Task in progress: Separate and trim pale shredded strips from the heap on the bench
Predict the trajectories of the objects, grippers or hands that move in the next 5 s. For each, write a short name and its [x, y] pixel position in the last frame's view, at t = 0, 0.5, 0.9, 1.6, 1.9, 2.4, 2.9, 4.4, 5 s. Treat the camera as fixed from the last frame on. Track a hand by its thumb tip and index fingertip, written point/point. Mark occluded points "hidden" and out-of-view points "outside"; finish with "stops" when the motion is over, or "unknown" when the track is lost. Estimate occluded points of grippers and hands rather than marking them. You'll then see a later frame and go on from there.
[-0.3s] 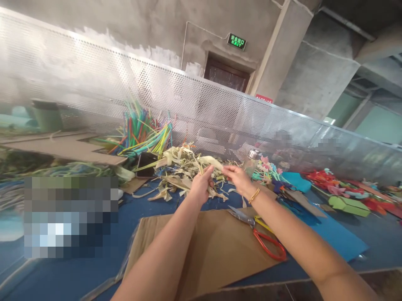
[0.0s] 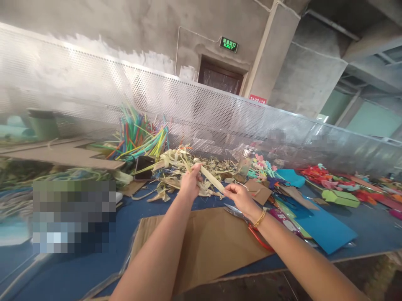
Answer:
broad pale leaf strip: [212, 179] [235, 164] [207, 171] [212, 176] [214, 176] [218, 173] [221, 172] [211, 175] [214, 171]
left hand: [200, 164]/[201, 166] [197, 166]/[205, 164] [203, 166]/[210, 162] [212, 172]/[215, 170] [213, 172]/[218, 170] [198, 162]/[205, 161] [217, 179]/[212, 181] [214, 173]/[216, 174] [217, 176]/[215, 178]
right hand: [221, 192]/[224, 195] [237, 173]/[236, 173] [212, 182]/[209, 183] stops

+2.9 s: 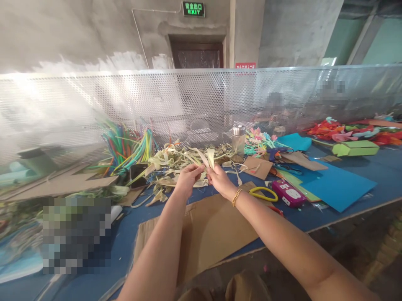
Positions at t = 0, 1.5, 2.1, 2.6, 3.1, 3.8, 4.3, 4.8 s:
broad pale leaf strip: [209, 159] [200, 165] [201, 161] [193, 164] [190, 173] [196, 158] [202, 162] [203, 164]
left hand: [206, 167]/[202, 170] [201, 162]/[205, 162] [203, 165]/[204, 167] [201, 166]/[194, 170] [182, 159]/[177, 168] [204, 163]/[200, 167] [204, 167]/[201, 171] [207, 167]/[202, 171]

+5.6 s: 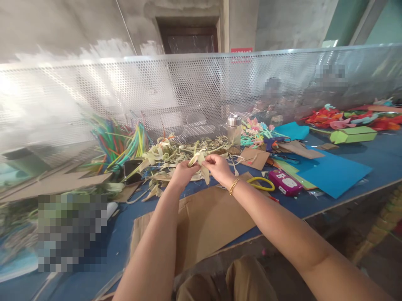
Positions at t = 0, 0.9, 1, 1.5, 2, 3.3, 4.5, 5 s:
broad pale leaf strip: [202, 162] [203, 162] [203, 161] [203, 161] [204, 160] hidden [200, 145] [194, 157]

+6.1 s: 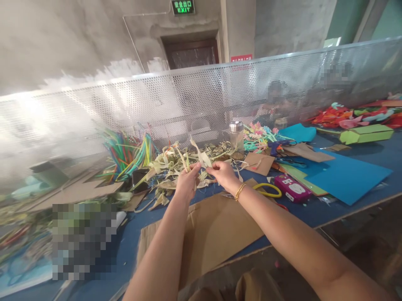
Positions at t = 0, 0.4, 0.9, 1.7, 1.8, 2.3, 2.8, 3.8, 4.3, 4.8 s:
broad pale leaf strip: [203, 156] [206, 157] [202, 158] [199, 156] [202, 156] [197, 164] [197, 166] [193, 174] stops
left hand: [202, 164]/[199, 167] [202, 166]/[197, 169] [204, 167]/[200, 170] [204, 166]/[202, 169] [197, 163]/[200, 165] [193, 163]/[196, 161] [193, 163]/[198, 159] [178, 162]/[185, 164] [179, 162]/[184, 163] unknown
right hand: [206, 169]/[209, 173] [206, 168]/[208, 171] [206, 167]/[207, 167] [203, 171]/[208, 173] [203, 170]/[208, 173] [202, 175]/[204, 178] [202, 179]/[205, 179] [198, 180]/[198, 180] [196, 179]/[201, 180] [194, 182]/[202, 183]

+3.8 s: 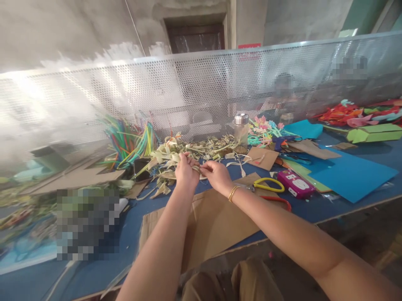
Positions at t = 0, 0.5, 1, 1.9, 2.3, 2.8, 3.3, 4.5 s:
broad pale leaf strip: [195, 166] [197, 167] [197, 168] [212, 181] [216, 176] [222, 188] [212, 178] [209, 196]
right hand: [200, 171]/[201, 171] [198, 171]/[203, 172] [197, 173]/[204, 174] [222, 189]/[230, 188] [229, 180]/[230, 182] [236, 177]/[244, 182] [249, 165]/[252, 169] [241, 182]/[245, 185]

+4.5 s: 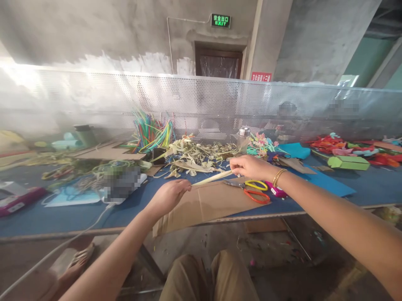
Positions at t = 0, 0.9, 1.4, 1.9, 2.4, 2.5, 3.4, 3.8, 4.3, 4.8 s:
broad pale leaf strip: [212, 178] [206, 195] [221, 195] [218, 194] [216, 190] [216, 190] [202, 201] [195, 201] [206, 194] [199, 215]
left hand: [186, 188]/[188, 193] [224, 197]/[224, 180] [217, 199]/[214, 202] [207, 198]/[202, 208] [203, 196]/[197, 206] [204, 197]/[197, 206] [219, 190]/[219, 198] [212, 190]/[208, 196] [211, 193]/[211, 200] [209, 191]/[212, 200]
right hand: [235, 172]/[237, 174] [223, 197]/[220, 196] [226, 198]/[229, 195] [231, 193]/[234, 190] [235, 189]/[236, 186] [233, 188]/[235, 185] [221, 188]/[223, 190] [216, 187]/[211, 181] [208, 191]/[207, 193] [210, 188]/[211, 191]

